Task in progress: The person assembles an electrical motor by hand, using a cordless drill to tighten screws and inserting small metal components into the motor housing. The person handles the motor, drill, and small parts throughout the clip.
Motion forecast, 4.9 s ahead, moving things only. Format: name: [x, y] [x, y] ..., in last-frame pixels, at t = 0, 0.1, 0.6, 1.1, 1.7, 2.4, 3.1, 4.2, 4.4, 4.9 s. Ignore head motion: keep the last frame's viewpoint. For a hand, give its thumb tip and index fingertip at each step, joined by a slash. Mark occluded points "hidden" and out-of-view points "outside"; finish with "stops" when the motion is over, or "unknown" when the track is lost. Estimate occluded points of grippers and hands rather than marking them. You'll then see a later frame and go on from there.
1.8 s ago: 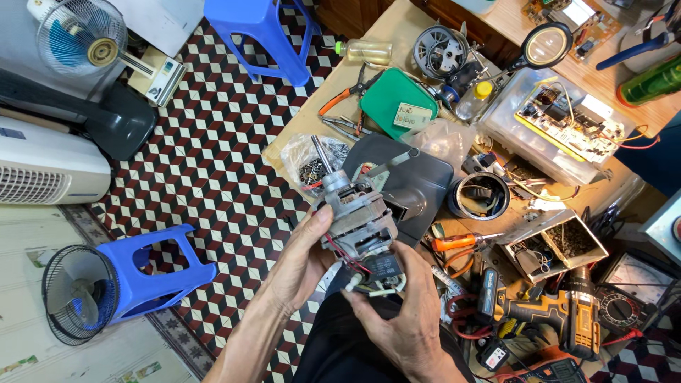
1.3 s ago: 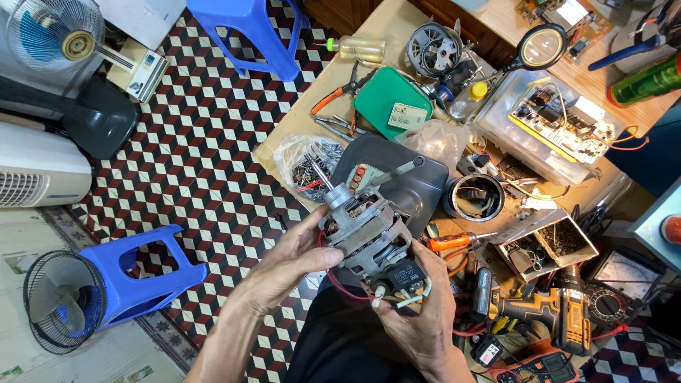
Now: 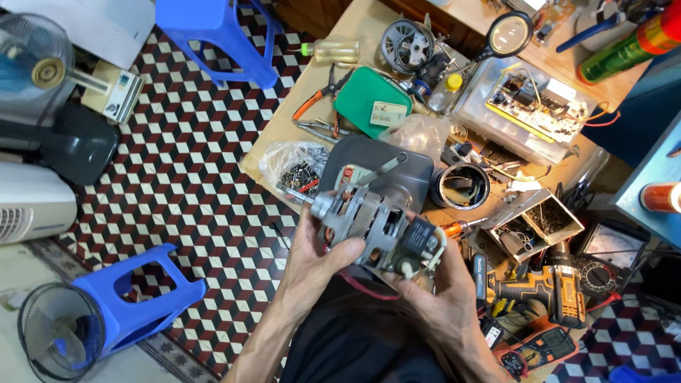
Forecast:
grey metal fan motor: [368, 222] [368, 225] [380, 223] [384, 224] [387, 225] [388, 223] [389, 228] [386, 226] [387, 226] [375, 220]
left hand: [357, 248]/[337, 196] [361, 245]/[339, 193] [375, 247]/[354, 203] [382, 247]/[358, 206] [363, 236]/[357, 203] [367, 231]/[357, 200] [377, 238]/[362, 211] [373, 237]/[362, 206] [372, 234]/[360, 206] [353, 221]/[343, 194]
right hand: [387, 281]/[415, 219] [390, 278]/[413, 218] [415, 267]/[431, 205] [421, 267]/[435, 207] [423, 266]/[439, 203] [420, 270]/[436, 207] [415, 272]/[431, 208] [412, 272]/[431, 203] [413, 271]/[431, 203] [409, 266]/[424, 204]

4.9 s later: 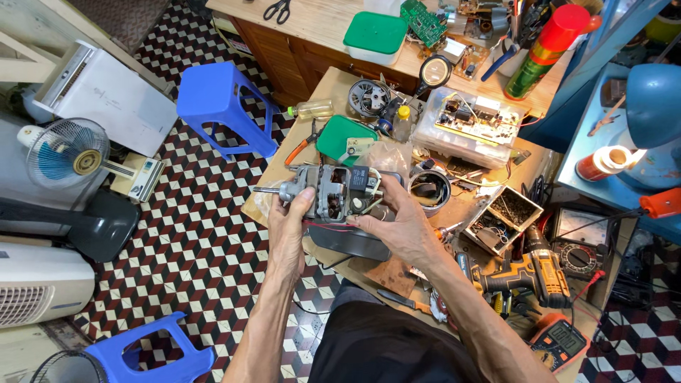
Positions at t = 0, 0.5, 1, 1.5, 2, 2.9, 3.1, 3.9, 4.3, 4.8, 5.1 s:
left hand: [307, 193]/[304, 183] [307, 192]/[307, 183] [263, 190]/[279, 179] [256, 189]/[273, 184] [256, 189]/[272, 187] [263, 186]/[276, 192] [263, 187]/[274, 192] [265, 188]/[277, 197] [264, 188]/[278, 199] [268, 187]/[279, 198] [270, 186]/[282, 197]
right hand: [354, 221]/[361, 175] [350, 220]/[358, 175] [345, 225]/[351, 180] [344, 226]/[350, 182] [343, 228]/[350, 183] [345, 226]/[351, 177] [346, 227]/[352, 178] [351, 226]/[354, 187] stops

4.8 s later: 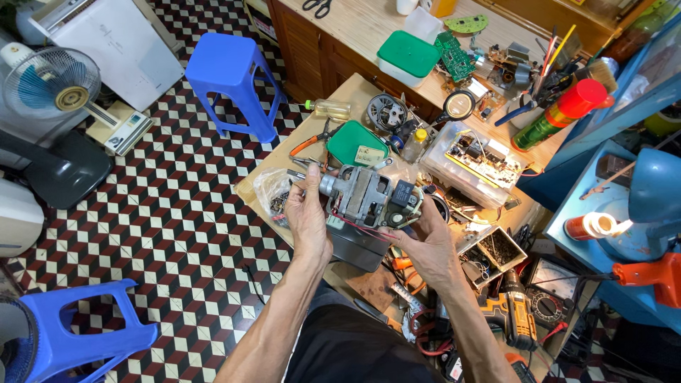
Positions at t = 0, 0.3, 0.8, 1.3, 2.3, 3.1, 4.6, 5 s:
left hand: [312, 170]/[318, 184] [311, 170]/[319, 184] [313, 172]/[319, 187] [313, 174]/[322, 182] [304, 175]/[317, 181] [311, 179]/[320, 181] [350, 191]/[332, 170] [360, 183]/[345, 162]
right hand: [386, 233]/[398, 191] [385, 233]/[397, 191] [392, 230]/[403, 185] [390, 228]/[404, 180] [389, 229]/[400, 185] [391, 228]/[400, 183] [382, 232]/[412, 178] [386, 235]/[420, 184]

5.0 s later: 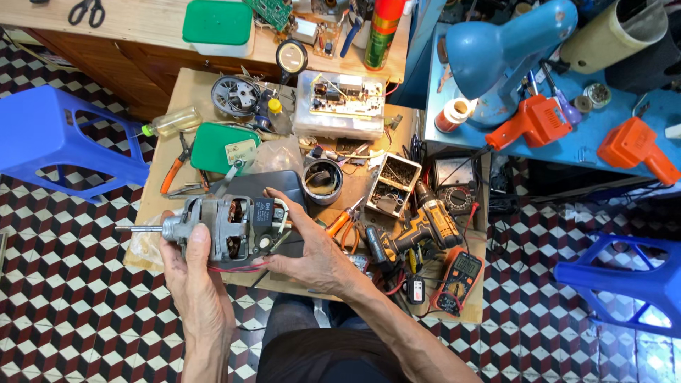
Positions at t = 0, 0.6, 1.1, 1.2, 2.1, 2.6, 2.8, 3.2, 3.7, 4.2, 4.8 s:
grey metal fan motor: [222, 229] [253, 217] [268, 206] [271, 206] [284, 204] stops
clear plastic bag of screws: [149, 242] [149, 242] [149, 242] [149, 242] [149, 242] [160, 224] [158, 224] [137, 223] [142, 217] [145, 212] [150, 213]
thin red stick tool: hidden hidden [206, 246] [206, 246] [206, 246] [206, 246] [206, 246] [206, 246] [186, 227] [156, 212] [127, 206]
left hand: [199, 232]/[179, 210] [223, 216]/[204, 193] [228, 279]/[241, 260] [249, 281]/[256, 268] [194, 259]/[192, 251] [196, 220]/[195, 217] [193, 220]/[192, 219] [205, 242]/[197, 229] [199, 228]/[192, 223] [195, 229]/[194, 219] [199, 243]/[193, 232]
right hand: [258, 269]/[270, 191] [273, 263]/[292, 194] [276, 254]/[284, 205] [279, 254]/[288, 206] [236, 301]/[244, 267] [215, 280]/[233, 257] [213, 276]/[232, 254] [200, 262]/[209, 245] [220, 255]/[222, 241] [225, 264]/[221, 247] [228, 260]/[228, 242]

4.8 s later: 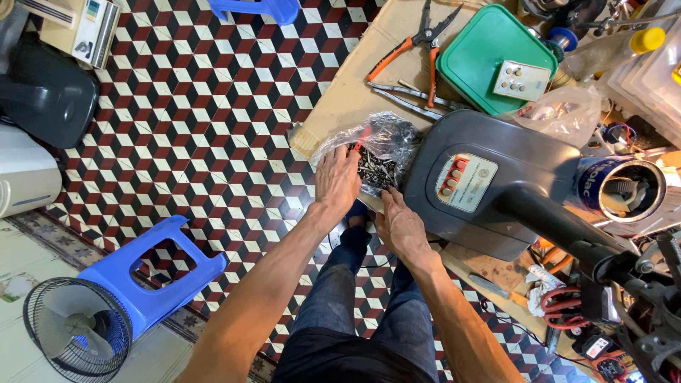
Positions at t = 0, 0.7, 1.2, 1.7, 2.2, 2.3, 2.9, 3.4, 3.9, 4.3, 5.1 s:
thin red stick tool: [361, 139] [341, 153] stops
left hand: [357, 175]/[356, 159] [366, 185]/[363, 170] [354, 193]/[353, 159] [360, 191]/[353, 173] [374, 187]/[370, 175] [374, 187]/[370, 175] [382, 184]/[386, 165] [365, 156]/[367, 145] [362, 171]/[366, 155] [375, 153]/[402, 135] [385, 158]/[394, 131]
right hand: [381, 215]/[387, 191] [381, 216]/[385, 191] [383, 216]/[386, 194] [382, 217]/[386, 193] [381, 218]/[386, 194] [381, 219]/[386, 195] [383, 216]/[387, 191] [384, 215]/[387, 190] [385, 216]/[388, 191] [385, 209]/[387, 183] [379, 208]/[397, 176]

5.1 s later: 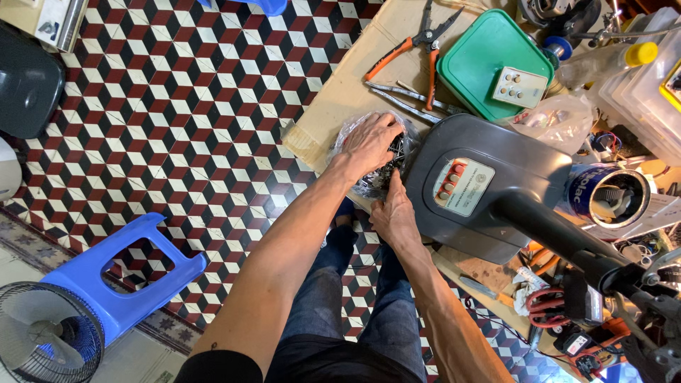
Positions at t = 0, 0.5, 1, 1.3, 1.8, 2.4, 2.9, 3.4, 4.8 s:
small metal screw: hidden hidden hidden hidden hidden [388, 156] [375, 177] [350, 190] hidden
left hand: [388, 156]/[400, 130] [388, 158]/[395, 133] [381, 163]/[388, 148] [375, 182]/[372, 170] [388, 154]/[387, 141] [385, 161]/[382, 150] [371, 178]/[372, 171] [348, 193]/[350, 187] [369, 190]/[369, 179]
right hand: [380, 205]/[399, 175] [395, 200]/[417, 162] [396, 200]/[417, 163] [397, 204]/[419, 166] [398, 242]/[418, 205] [407, 273]/[431, 236] [424, 302]/[451, 270] [430, 314]/[452, 283] [435, 309]/[454, 285]

